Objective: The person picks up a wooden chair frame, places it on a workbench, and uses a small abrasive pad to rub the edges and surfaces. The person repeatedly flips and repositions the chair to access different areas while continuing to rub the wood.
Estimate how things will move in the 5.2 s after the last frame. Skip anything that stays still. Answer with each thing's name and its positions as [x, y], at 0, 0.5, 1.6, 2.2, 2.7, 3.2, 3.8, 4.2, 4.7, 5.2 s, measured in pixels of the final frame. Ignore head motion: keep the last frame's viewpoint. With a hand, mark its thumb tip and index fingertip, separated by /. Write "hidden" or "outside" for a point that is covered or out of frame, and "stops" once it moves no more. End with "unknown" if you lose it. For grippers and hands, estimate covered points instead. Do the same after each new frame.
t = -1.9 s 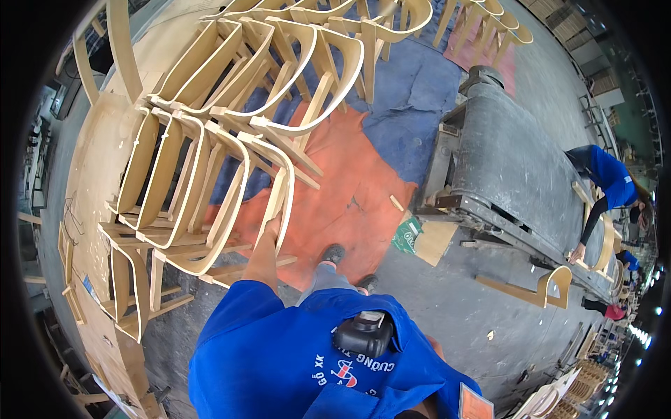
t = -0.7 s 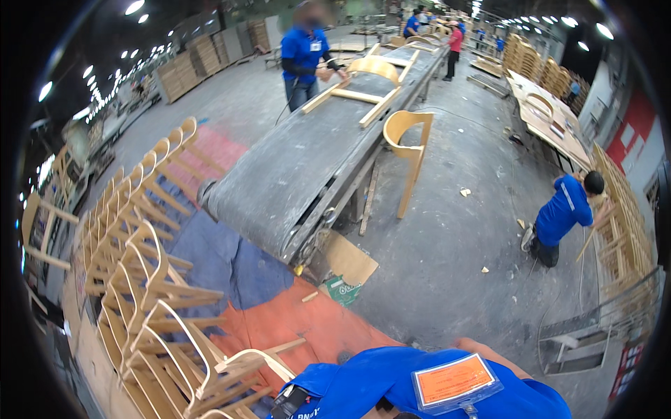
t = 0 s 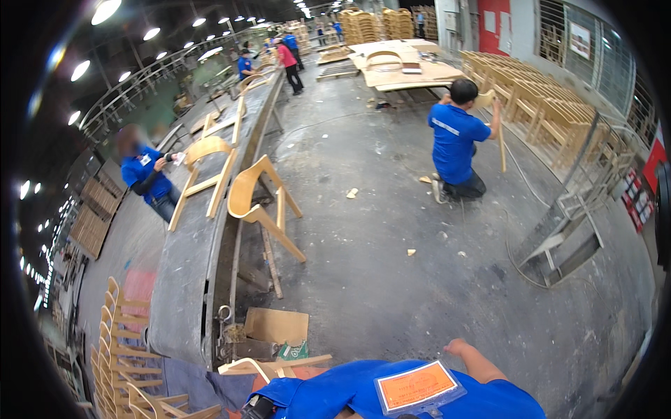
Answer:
wooden chair frame with curved backrest: [267, 368] [307, 286] [322, 109] [311, 87] [332, 58] [359, 42] [416, 33] [434, 38] [451, 41] [465, 42]
left hand: [319, 318]/[331, 322] [353, 274]/[363, 283] [324, 123]/[336, 131] [321, 91]/[329, 97] [341, 73]/[346, 78] [362, 55]/[366, 63] [412, 36]/[417, 44] [431, 34]/[438, 41] [441, 34]/[451, 36] [454, 40]/[455, 40]
right hand: [439, 350]/[447, 350] [434, 349]/[441, 351] [399, 169]/[403, 169] [354, 93]/[355, 97] [378, 63]/[381, 63] [401, 47]/[406, 46] [451, 40]/[458, 39] [471, 47]/[476, 47] [487, 46]/[492, 45] [500, 48]/[504, 47]

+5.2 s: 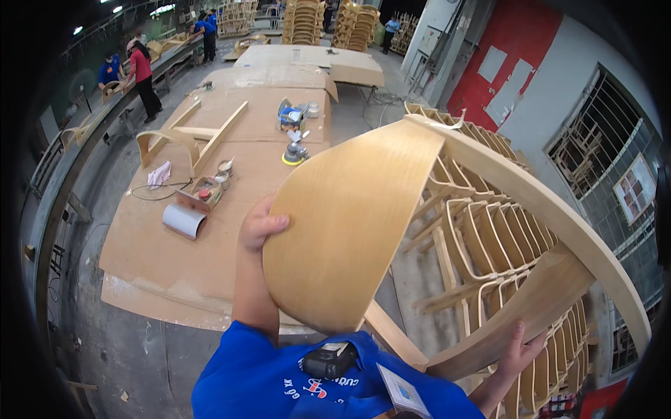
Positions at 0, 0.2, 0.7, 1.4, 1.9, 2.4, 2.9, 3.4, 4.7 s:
wooden chair frame with curved backrest: [356, 225] [382, 225] [312, 196] [286, 117] [238, 117] [236, 178] [253, 159] [268, 175] [289, 143]
strip of masking tape: [449, 125] [449, 125] [449, 125] [449, 125] [449, 125] [449, 125] [449, 125] [253, 160] [258, 108]
left hand: [278, 219]/[307, 190] [307, 231]/[325, 202] [244, 280]/[217, 231] [242, 288]/[216, 281] [321, 278]/[300, 295] [328, 193]/[318, 201] [316, 173]/[298, 185] [333, 171]/[307, 179] [295, 156]/[263, 179]
right hand: [521, 324]/[540, 309] [521, 308]/[538, 293] [494, 255]/[507, 232] [367, 144]/[365, 123] [274, 130]/[260, 120] [254, 155]/[245, 152] [297, 133]/[289, 134] [260, 146]/[250, 141] [252, 108]/[252, 107]

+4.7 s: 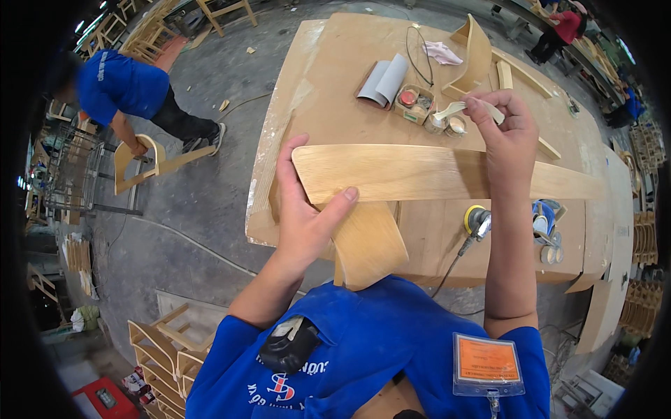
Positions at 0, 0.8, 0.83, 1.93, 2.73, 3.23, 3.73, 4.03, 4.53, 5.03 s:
wooden chair frame with curved backrest: [398, 180] [388, 200] [388, 201] [385, 202] [388, 197] [388, 195] [386, 196] [391, 221] [399, 240] [398, 206]
strip of masking tape: [467, 107] [475, 130] [474, 130] [467, 115] hidden hidden hidden hidden [435, 411] [566, 240]
left hand: [353, 187]/[305, 135] [356, 207]/[311, 152] [354, 208]/[310, 153] [359, 212]/[320, 155] [379, 209]/[335, 150] [355, 215]/[335, 153] [350, 197]/[331, 147] [355, 219]/[307, 168] [394, 265]/[309, 222] [363, 233]/[304, 190]
right hand: [468, 97]/[473, 101] [488, 110]/[490, 106] [489, 110]/[491, 107] [495, 114]/[489, 113] [502, 111]/[500, 115] [493, 110]/[493, 115] [494, 114]/[495, 117] [478, 172]/[483, 174] [439, 294]/[450, 284] [498, 159]/[498, 164]

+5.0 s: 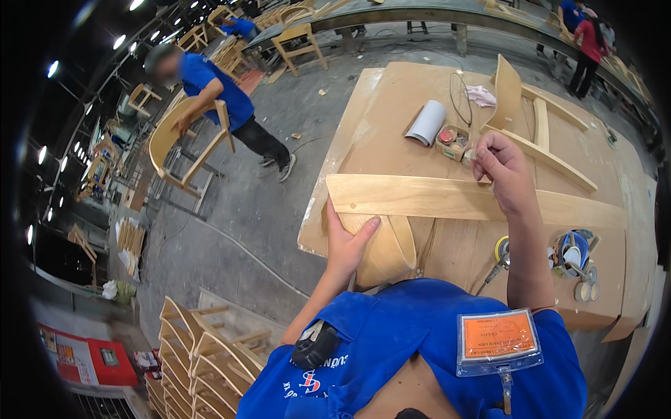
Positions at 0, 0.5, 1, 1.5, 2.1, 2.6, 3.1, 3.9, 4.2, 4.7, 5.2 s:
wooden chair frame with curved backrest: [409, 203] [410, 188] [411, 191] [411, 198] [410, 201] [412, 201] [412, 202] [438, 176] [434, 186] [433, 196] [415, 180]
strip of masking tape: [472, 155] [458, 149] [462, 156] [460, 164] [463, 170] [464, 169] [518, 262] [533, 303] [546, 286] stops
light blue-gray abrasive pad: hidden hidden hidden hidden hidden hidden hidden [576, 254] [576, 254] [569, 249] [629, 246]
left hand: [377, 218]/[340, 186] [377, 204]/[341, 174] [378, 209]/[342, 177] [380, 217]/[343, 184] [363, 196]/[333, 172] [328, 167]/[351, 170] [361, 200]/[341, 182] [288, 174]/[288, 175] [288, 182]/[288, 180] [320, 188]/[312, 178] [337, 177]/[332, 166]
right hand: [472, 151]/[476, 157] [461, 147]/[469, 149] [466, 153]/[475, 156] [469, 162]/[477, 164] [471, 169]/[481, 170] [473, 168]/[482, 170] [496, 212]/[491, 204] [538, 285]/[539, 284] [565, 252]/[566, 249] [559, 264]/[574, 248] [629, 242]/[631, 238]

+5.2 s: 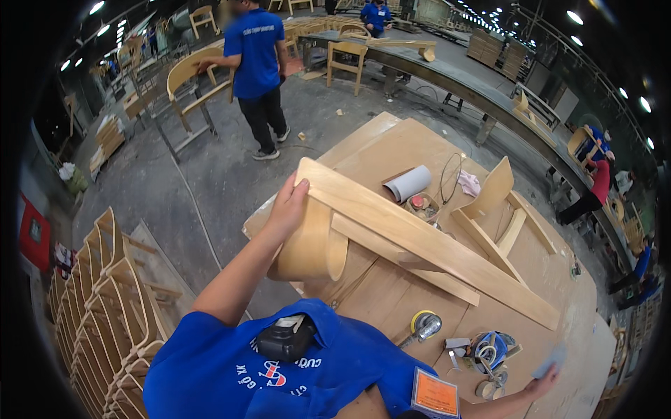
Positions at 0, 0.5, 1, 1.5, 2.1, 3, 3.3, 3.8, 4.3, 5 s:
wooden chair frame with curved backrest: [367, 218] [330, 229] [321, 253] [321, 247] [321, 249] [325, 243] [323, 248] [351, 233] [393, 241] [379, 193]
light blue-gray abrasive pad: [549, 362] [310, 192] [274, 171] [274, 163] [266, 165] [264, 193] [264, 195] [359, 238] [445, 201] [459, 170]
left hand: [304, 180]/[306, 171] [308, 192]/[313, 179] [310, 205]/[315, 185] [309, 209]/[314, 187] [309, 213]/[313, 189] [301, 217]/[311, 194] [301, 216]/[311, 194] [314, 218]/[309, 190] [383, 214]/[389, 176] [328, 223]/[326, 179]
right hand: [552, 361]/[555, 358] [349, 239]/[337, 207] [329, 230]/[315, 197] [329, 219]/[315, 186] [328, 222]/[313, 187] [339, 251]/[323, 219] [331, 251]/[316, 221] [415, 287]/[410, 256] [461, 216]/[469, 193] [465, 178]/[469, 162]

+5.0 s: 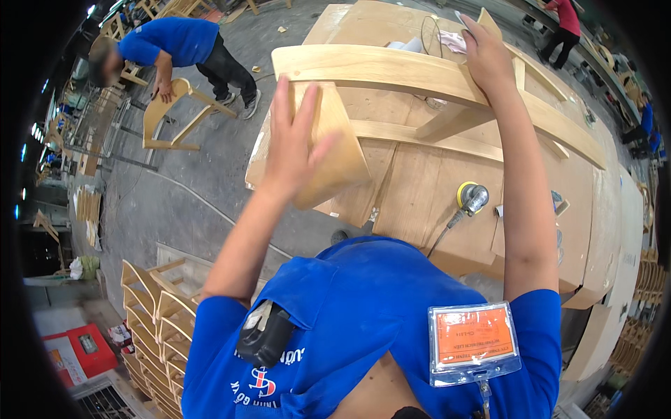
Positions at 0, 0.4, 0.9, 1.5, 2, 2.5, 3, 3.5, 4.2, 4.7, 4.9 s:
wooden chair frame with curved backrest: [377, 75] [386, 66] [376, 203] [380, 223] [360, 192] [310, 113] [295, 58] [322, 18] [375, 0] [369, 8] [357, 6]
light blue-gray abrasive pad: [463, 23] [452, 25] [490, 142] [484, 156] [464, 168] [480, 85] [479, 76] [492, 100] [528, 119] [527, 107] [526, 100]
left hand: [335, 133]/[308, 87] [312, 199]/[304, 188] [329, 265]/[325, 251] [325, 256]/[325, 242] [319, 252]/[324, 239] [253, 138]/[267, 131] [207, 79]/[223, 64] [224, 9]/outside outside outside outside
right hand: [466, 32]/[462, 16] [455, 26]/[453, 20] [481, 166]/[481, 119] [485, 149]/[479, 151] [461, 154]/[457, 166] [492, 80]/[476, 78] [494, 80]/[474, 65] [505, 105]/[488, 85] [536, 125]/[520, 100] [535, 116]/[515, 93] [533, 110]/[511, 87]

